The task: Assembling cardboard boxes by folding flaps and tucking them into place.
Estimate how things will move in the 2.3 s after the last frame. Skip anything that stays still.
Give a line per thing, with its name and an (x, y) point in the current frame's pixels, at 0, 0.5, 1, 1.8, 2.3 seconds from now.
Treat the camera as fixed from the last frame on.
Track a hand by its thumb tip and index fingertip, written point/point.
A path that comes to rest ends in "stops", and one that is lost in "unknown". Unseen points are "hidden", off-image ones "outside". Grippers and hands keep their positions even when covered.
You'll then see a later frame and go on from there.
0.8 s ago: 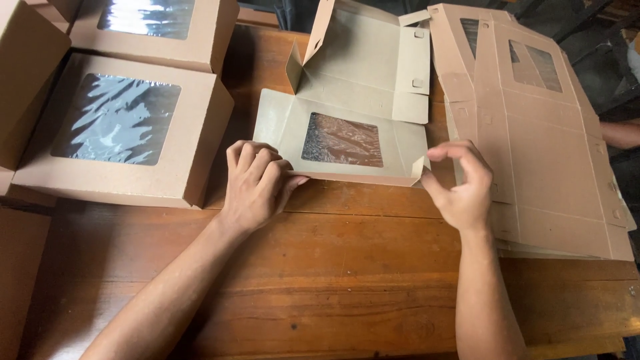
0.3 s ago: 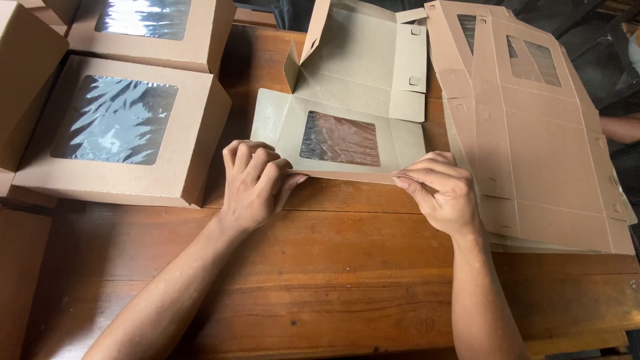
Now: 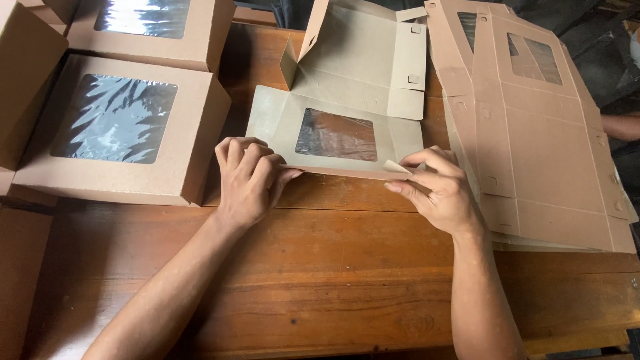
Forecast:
left hand: (297, 168)/(280, 163) (302, 171)/(285, 166) (302, 171)/(287, 163) (284, 154)/(237, 139) (288, 165)/(277, 174)
right hand: (391, 182)/(395, 176) (389, 181)/(381, 176) (387, 185)/(377, 174) (404, 171)/(391, 159) (390, 180)/(390, 165)

